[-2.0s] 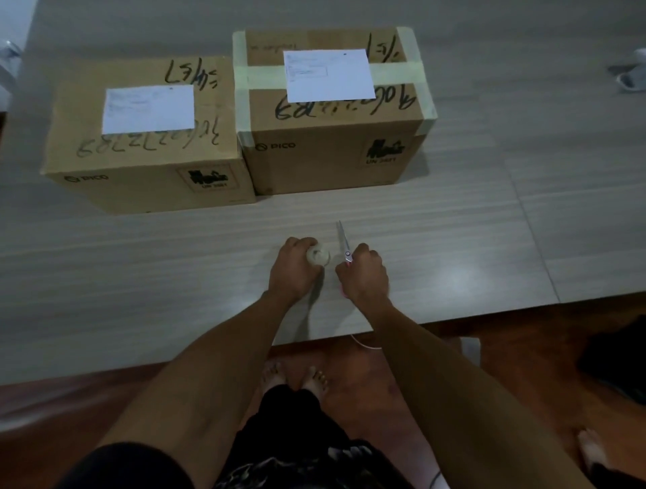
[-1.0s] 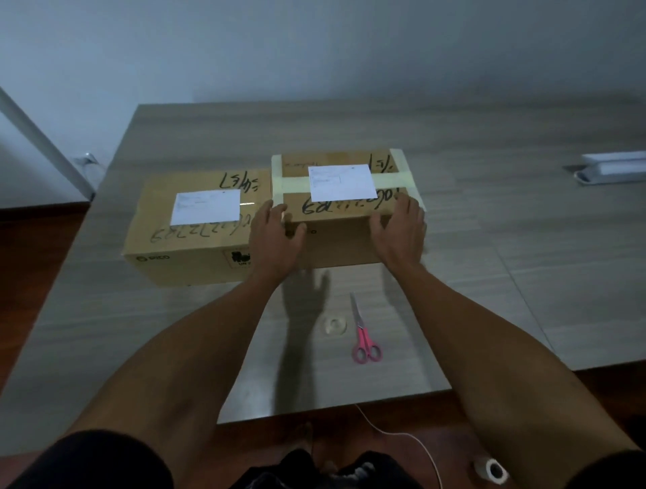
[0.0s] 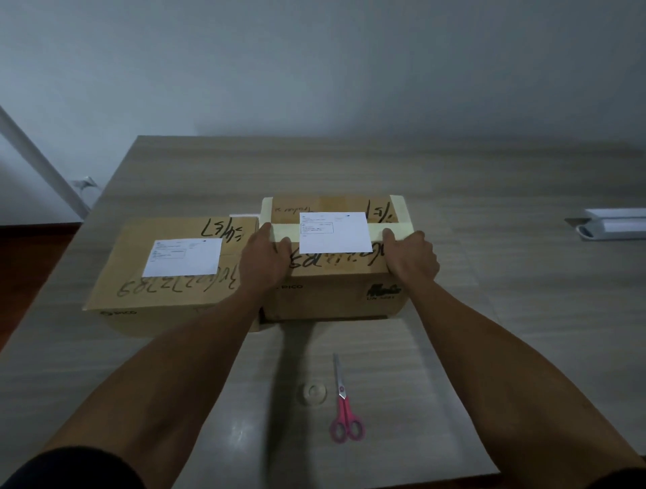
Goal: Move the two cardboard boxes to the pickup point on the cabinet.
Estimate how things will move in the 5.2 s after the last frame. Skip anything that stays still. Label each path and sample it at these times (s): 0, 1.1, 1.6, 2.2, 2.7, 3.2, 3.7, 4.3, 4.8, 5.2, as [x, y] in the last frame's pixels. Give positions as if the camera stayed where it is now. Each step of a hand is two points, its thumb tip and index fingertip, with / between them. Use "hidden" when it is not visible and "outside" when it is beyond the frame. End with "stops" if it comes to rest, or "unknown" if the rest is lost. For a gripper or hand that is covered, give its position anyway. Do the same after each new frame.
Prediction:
cardboard box with pale tape strips: [336, 256] [105, 219] outside hidden hidden hidden hidden hidden hidden hidden
left hand: [286, 237]/[266, 225] outside unknown
right hand: [388, 230]/[411, 242] [164, 135]/[213, 145] outside unknown

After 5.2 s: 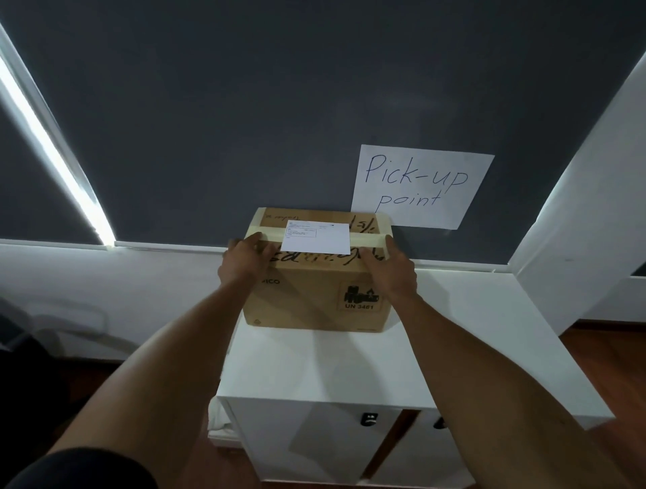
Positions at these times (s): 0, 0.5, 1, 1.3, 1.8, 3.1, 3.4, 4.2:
cardboard box with pale tape strips: [318, 269] [323, 278] [451, 335] stops
left hand: [275, 244]/[262, 239] [317, 245]/[307, 228] [537, 314]/[523, 287] outside outside unknown
right hand: [364, 246]/[388, 235] [420, 243]/[420, 257] [644, 340]/[636, 362] outside unknown

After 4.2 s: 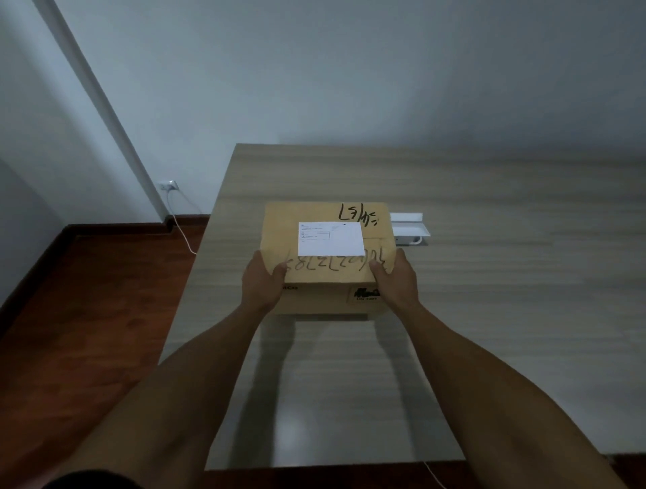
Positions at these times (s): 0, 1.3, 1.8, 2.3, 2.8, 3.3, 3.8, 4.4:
plain cardboard box with white label: [328, 258] outside hidden hidden hidden hidden hidden hidden
left hand: [284, 263]/[270, 257] outside unknown
right hand: [373, 262]/[383, 258] outside/[17, 389] unknown

